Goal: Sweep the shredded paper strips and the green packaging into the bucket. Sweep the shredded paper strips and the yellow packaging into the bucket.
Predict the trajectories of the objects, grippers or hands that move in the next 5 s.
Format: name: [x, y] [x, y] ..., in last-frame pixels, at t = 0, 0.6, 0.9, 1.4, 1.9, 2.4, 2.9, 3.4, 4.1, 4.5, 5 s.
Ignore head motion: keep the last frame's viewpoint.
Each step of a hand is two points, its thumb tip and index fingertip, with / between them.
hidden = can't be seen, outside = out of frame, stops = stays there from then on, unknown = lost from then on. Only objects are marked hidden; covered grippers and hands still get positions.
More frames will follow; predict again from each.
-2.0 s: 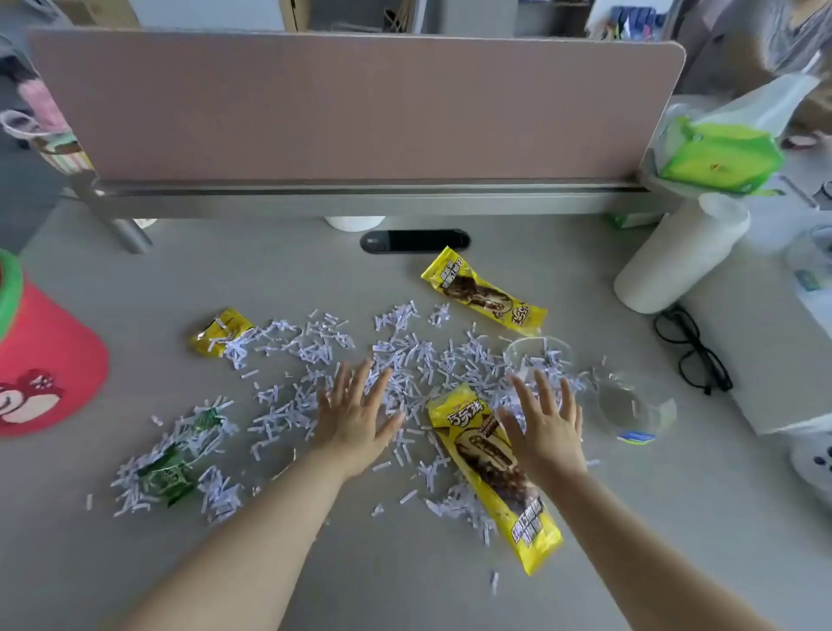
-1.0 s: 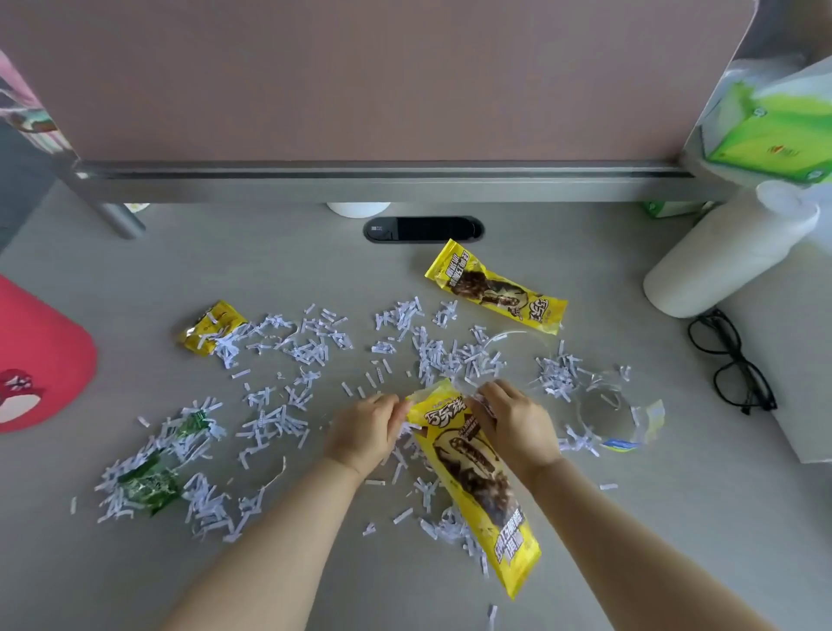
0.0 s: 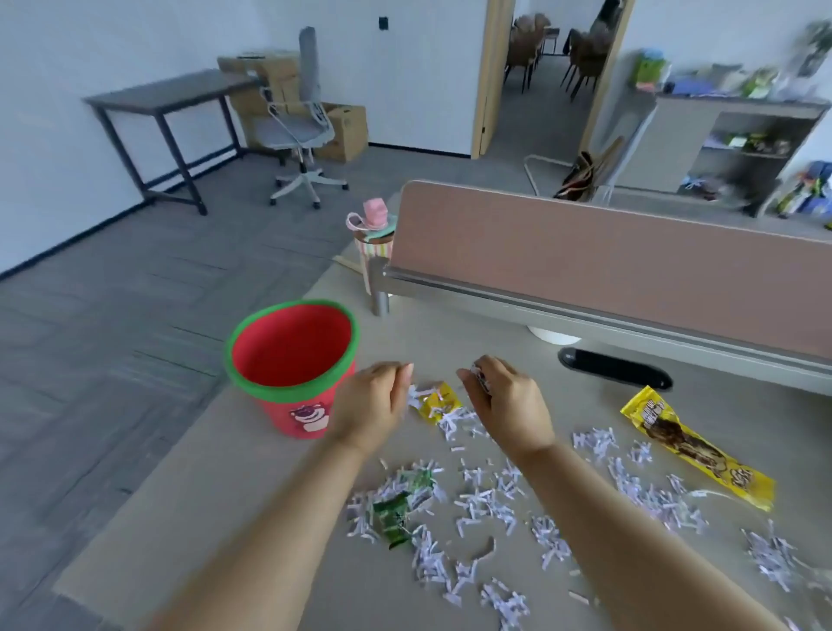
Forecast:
large yellow ice cream wrapper: outside outside outside outside outside outside outside [648, 600] [613, 550] [620, 555] [609, 495]
green wrapper: [395, 511] [395, 511] [395, 511] [395, 511] [395, 511] [395, 511] [423, 492] [474, 507] hidden hidden hidden
white shredded paper strips: [478, 381] [337, 335] [344, 311] [332, 321] [463, 504] [463, 504] [463, 504] [497, 546] [534, 547] [531, 535] [506, 489]
left hand: [402, 364]/[394, 391] [307, 315]/[292, 341] [278, 325]/[292, 323] [255, 350]/[267, 342] [248, 371]/[236, 333] [323, 407]/[329, 380] [475, 554]/[457, 501] [501, 626]/[490, 514] [558, 566]/[537, 488] [551, 546]/[519, 526] [522, 478]/[493, 498]
right hand: [465, 369]/[479, 383] [313, 294]/[331, 311] [299, 285]/[317, 301] [285, 298]/[302, 310] [295, 341]/[295, 320] [393, 371]/[382, 359] [521, 548]/[552, 488] [593, 618]/[647, 534] [573, 554]/[596, 504] [587, 545]/[606, 548] [586, 488]/[603, 493]

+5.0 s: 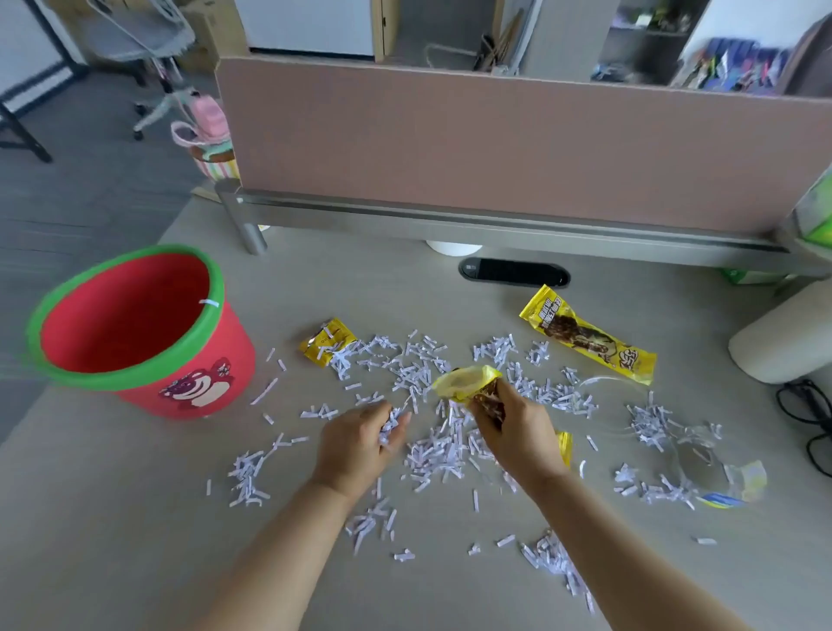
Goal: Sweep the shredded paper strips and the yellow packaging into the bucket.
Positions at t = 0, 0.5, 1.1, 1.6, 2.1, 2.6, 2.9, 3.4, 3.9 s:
large yellow ice cream wrapper: [494, 406] [267, 268] [193, 243] [94, 255] [115, 285] [152, 320] [136, 310] stops
white shredded paper strips: [393, 422] [108, 266] [80, 351] [80, 351] [80, 351] [80, 351] [80, 351] [80, 351] [453, 432]
left hand: [405, 408]/[378, 434] [127, 249]/[111, 292] [157, 334]/[165, 286] [43, 363]/[4, 295] [55, 364]/outside [58, 374]/[36, 317] [161, 364]/[157, 335] [366, 441]/[351, 412] [421, 426]/[399, 377]
right hand: [475, 403]/[492, 404] [249, 271]/[263, 262] [150, 244]/[177, 244] [36, 266]/[71, 258] [66, 298]/[101, 270] [133, 324]/[136, 296] [223, 321]/[209, 316] [488, 425]/[510, 388] [491, 417]/[514, 371]

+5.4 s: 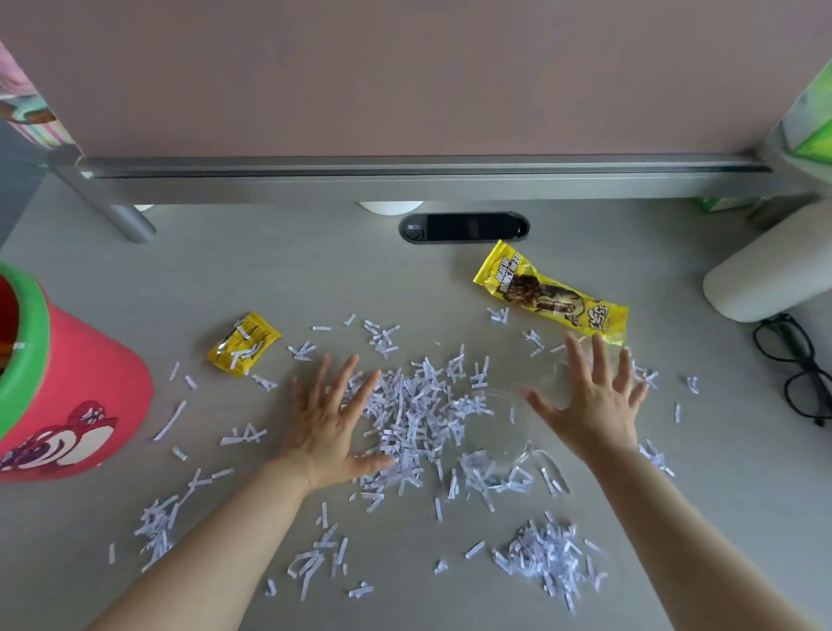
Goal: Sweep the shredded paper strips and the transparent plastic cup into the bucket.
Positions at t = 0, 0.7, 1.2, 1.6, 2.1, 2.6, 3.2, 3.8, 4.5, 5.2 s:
transparent plastic cup: hidden [470, 409] [442, 438] [353, 435] outside outside outside outside outside outside
white shredded paper strips: [416, 414] [425, 426] [415, 445] [317, 435] outside outside outside outside outside outside
left hand: [395, 447]/[377, 365] [433, 445]/[398, 386] [384, 431]/[361, 453] [286, 412]/[263, 448] outside outside outside outside outside outside
right hand: [523, 385]/[569, 334] [422, 444]/[425, 382] [449, 436]/[450, 440] [400, 396]/[396, 387] [64, 319]/[66, 300] outside outside outside outside [112, 394]/[106, 386]

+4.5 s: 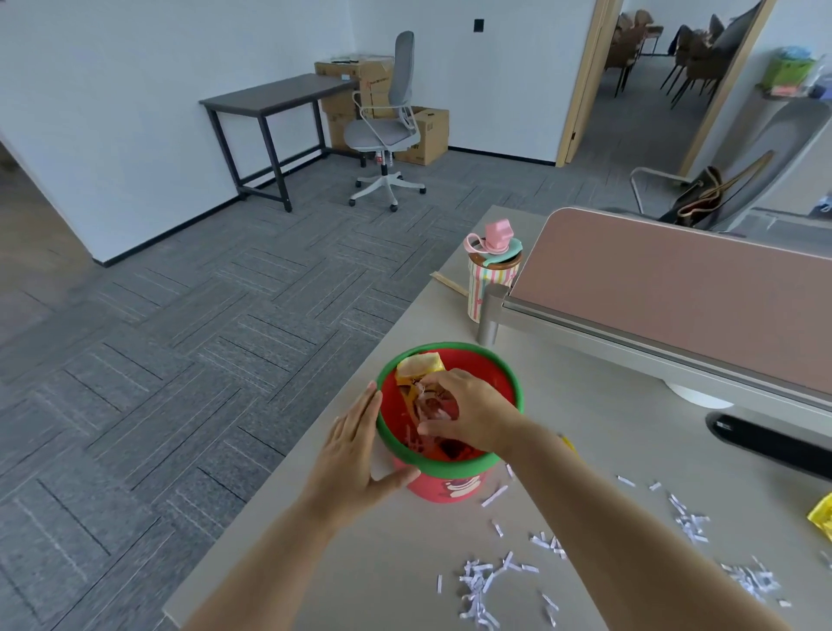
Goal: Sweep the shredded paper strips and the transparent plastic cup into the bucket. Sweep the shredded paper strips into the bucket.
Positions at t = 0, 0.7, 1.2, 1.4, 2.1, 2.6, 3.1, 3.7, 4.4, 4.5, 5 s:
transparent plastic cup: [438, 407] [483, 433] hidden hidden hidden hidden hidden hidden hidden hidden hidden
white shredded paper strips: [484, 583] [484, 583] outside outside outside outside outside outside outside outside outside
left hand: [420, 468]/[379, 386] [487, 532]/[495, 503] outside/[507, 572] outside/[580, 621] outside outside outside outside outside/[816, 598] outside outside
right hand: [417, 426]/[420, 381] [566, 478]/[557, 469] outside/[722, 592] outside/[671, 617] outside outside outside outside outside outside outside

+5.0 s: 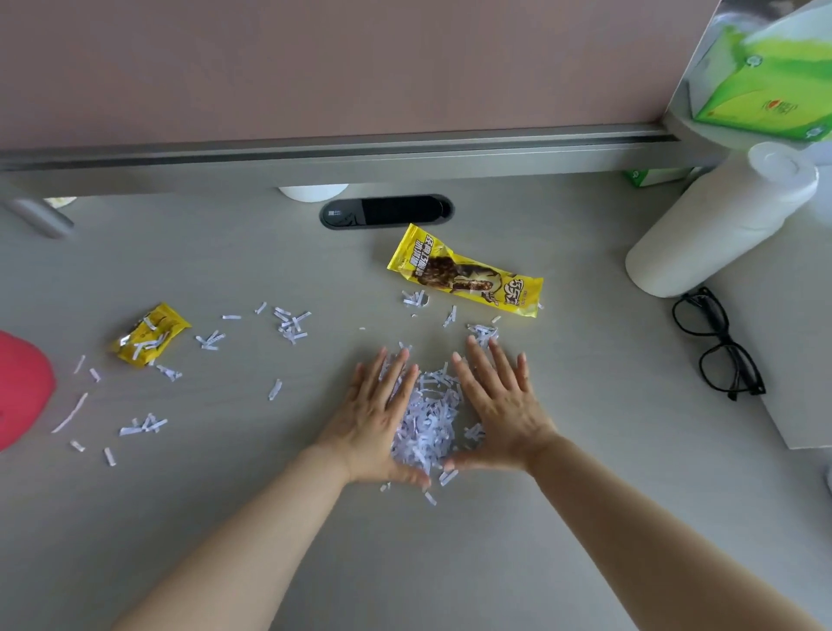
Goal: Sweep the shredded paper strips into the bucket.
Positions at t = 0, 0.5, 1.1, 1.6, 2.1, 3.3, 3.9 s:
white shredded paper strips: [426, 419] [406, 401] [361, 397] outside outside outside outside
left hand: [433, 476]/[411, 360] [404, 415]/[389, 388] [333, 392]/[312, 420] outside outside outside [118, 425]/[111, 375]
right hand: [440, 467]/[456, 351] [406, 420]/[407, 368] [374, 393]/[388, 393] outside outside outside [186, 382]/[185, 334]

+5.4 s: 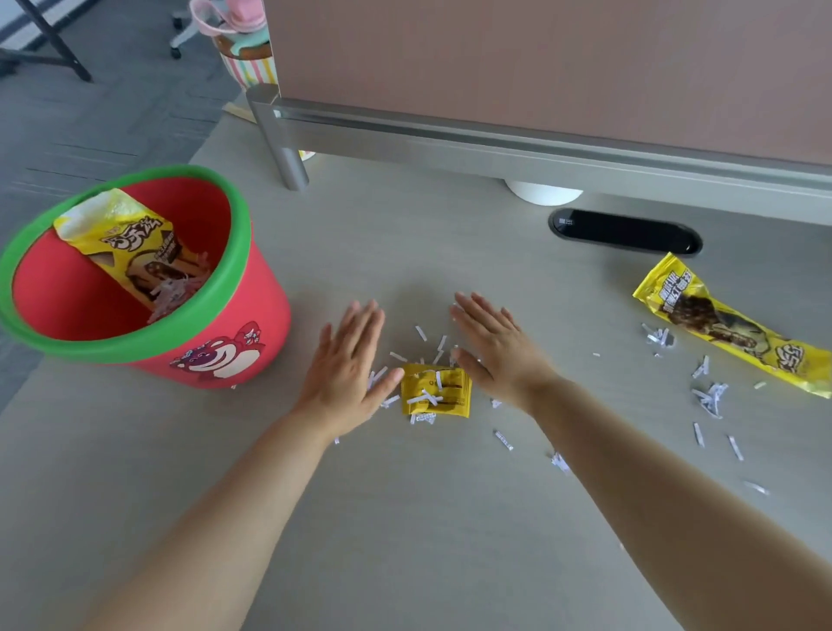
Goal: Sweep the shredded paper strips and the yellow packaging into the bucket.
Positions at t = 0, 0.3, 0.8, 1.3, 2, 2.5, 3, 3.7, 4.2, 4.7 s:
small yellow packet: [435, 390] [433, 416] [424, 422] [426, 426] [426, 426] [484, 412] [498, 413] [531, 405] [550, 400] [562, 403]
white shredded paper strips: [419, 397] [416, 420] [627, 471] [627, 471] [627, 471] [516, 414] [538, 420] [544, 434] [543, 430] [565, 438]
left hand: [404, 364]/[378, 310] [417, 399]/[390, 351] [333, 408]/[313, 381] [265, 409]/[238, 357] [415, 476]/[378, 372] [467, 430]/[428, 350] [516, 455]/[467, 362] [546, 467]/[504, 396] [465, 371]/[420, 318] [590, 404]/[546, 336]
right hand: [452, 343]/[453, 303] [433, 385]/[433, 341] [425, 409]/[417, 379] [318, 406]/[312, 385] [511, 402]/[538, 372] [536, 407]/[544, 367] [610, 423]/[653, 395] [638, 484]/[700, 460] [717, 449]/[781, 439] [706, 390]/[734, 372]

